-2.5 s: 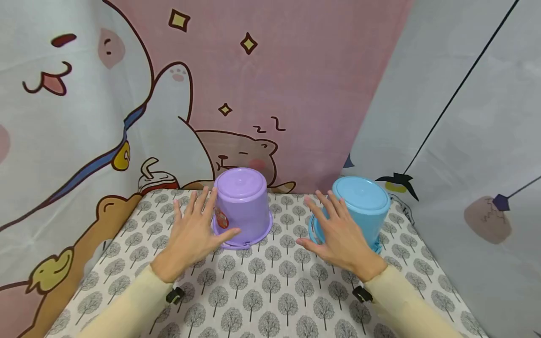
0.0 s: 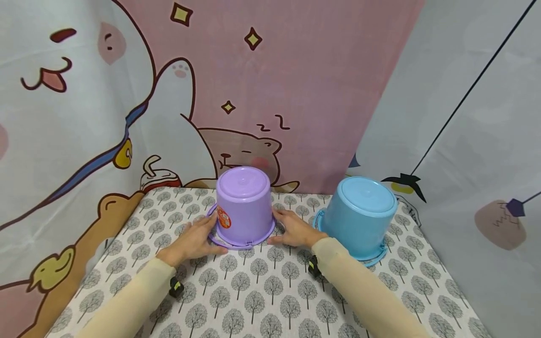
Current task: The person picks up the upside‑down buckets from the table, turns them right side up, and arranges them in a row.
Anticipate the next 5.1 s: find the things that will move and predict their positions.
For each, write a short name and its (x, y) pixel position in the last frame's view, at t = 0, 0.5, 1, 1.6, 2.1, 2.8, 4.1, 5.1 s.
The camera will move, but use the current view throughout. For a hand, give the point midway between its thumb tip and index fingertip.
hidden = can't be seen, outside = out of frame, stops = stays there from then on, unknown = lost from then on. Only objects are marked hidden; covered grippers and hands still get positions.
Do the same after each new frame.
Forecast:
purple plastic bucket: (244, 207) (245, 206) (243, 203) (248, 195) (249, 200) (256, 203) (247, 200) (229, 197)
left hand: (227, 231) (229, 230) (226, 230) (227, 222) (223, 212) (227, 218) (217, 204) (200, 191)
right hand: (275, 224) (277, 223) (279, 217) (289, 209) (293, 209) (300, 211) (289, 201) (268, 192)

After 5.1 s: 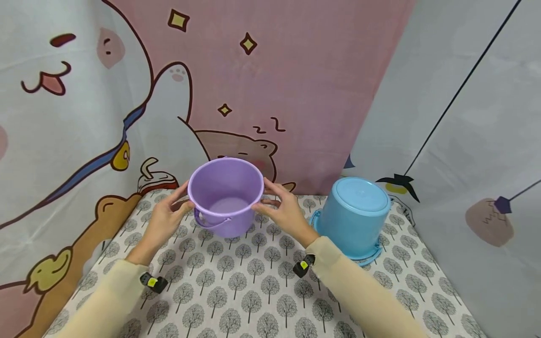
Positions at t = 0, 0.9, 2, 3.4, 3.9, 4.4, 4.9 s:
left hand: (197, 192) (196, 194) (266, 233) (307, 228) (314, 229) (324, 228) (324, 226)
right hand: (264, 192) (266, 201) (325, 242) (375, 260) (380, 256) (378, 251) (376, 247)

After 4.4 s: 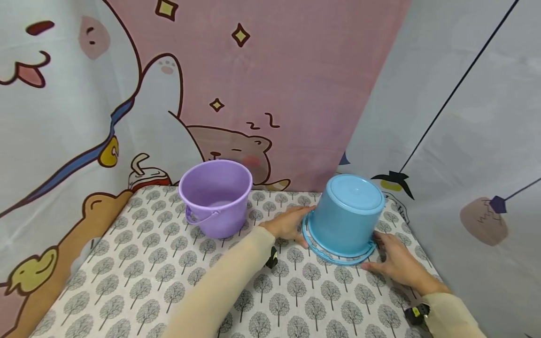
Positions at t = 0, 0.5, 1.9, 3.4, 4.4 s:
blue plastic bucket: (346, 217) (344, 216) (342, 202) (334, 198) (326, 207)
left hand: (318, 226) (318, 224) (315, 208) (298, 200) (287, 203)
right hand: (372, 249) (370, 245) (379, 226) (377, 225) (376, 221)

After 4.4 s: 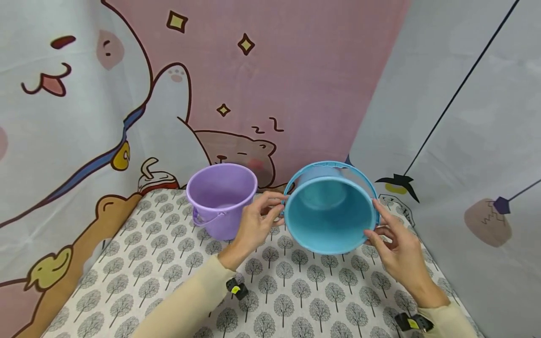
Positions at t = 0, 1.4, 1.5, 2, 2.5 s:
blue plastic bucket: (329, 207) (318, 206) (318, 205) (316, 208) (315, 209)
right hand: (378, 222) (359, 215) (359, 214) (359, 209) (358, 206)

